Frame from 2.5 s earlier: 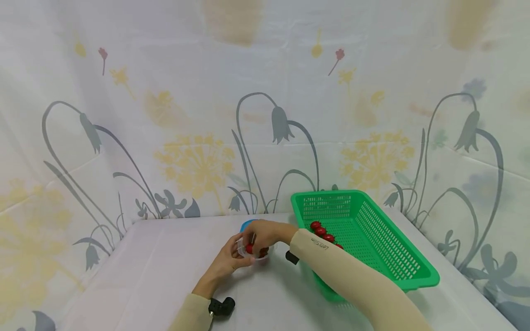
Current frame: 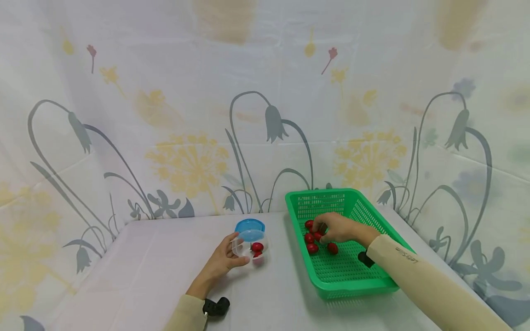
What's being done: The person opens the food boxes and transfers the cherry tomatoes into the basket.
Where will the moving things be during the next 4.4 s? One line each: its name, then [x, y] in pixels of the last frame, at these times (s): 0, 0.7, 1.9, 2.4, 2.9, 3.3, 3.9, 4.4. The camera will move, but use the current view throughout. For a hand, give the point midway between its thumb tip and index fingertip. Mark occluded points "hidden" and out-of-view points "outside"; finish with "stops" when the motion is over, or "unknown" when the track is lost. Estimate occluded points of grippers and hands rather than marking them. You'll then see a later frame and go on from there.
right hand: [319, 237] [320, 237] [285, 217] [261, 223] [250, 238] [249, 244] [247, 250] [248, 255]

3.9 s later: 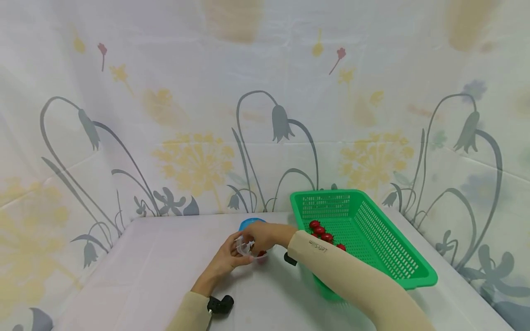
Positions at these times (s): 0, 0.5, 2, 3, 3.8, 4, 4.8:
red cherry tomato: hidden hidden [252, 227] [302, 214] [319, 238] [321, 243] [324, 250]
right hand: [251, 249] [252, 254] [253, 234] [299, 218] [319, 241] [320, 245] [321, 252]

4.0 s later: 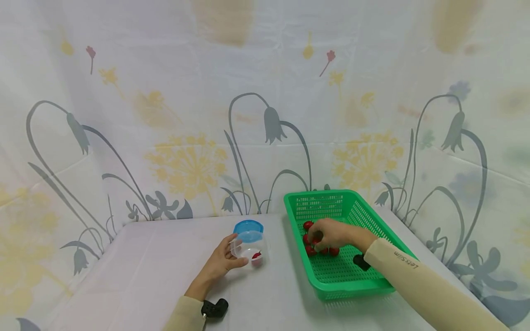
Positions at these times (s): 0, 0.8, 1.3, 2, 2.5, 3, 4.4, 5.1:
red cherry tomato: [315, 243] [317, 250] [323, 265] stops
right hand: [314, 245] [314, 252] [314, 249] [296, 227] [270, 225] [253, 234] [248, 256] [250, 256]

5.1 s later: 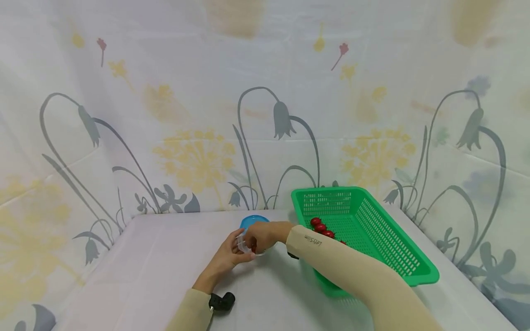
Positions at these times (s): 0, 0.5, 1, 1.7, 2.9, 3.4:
red cherry tomato: hidden [255, 247] [256, 232] [295, 217] [326, 246] [325, 252]
right hand: [257, 251] [257, 250] [258, 237] [293, 221] [326, 247] [326, 248]

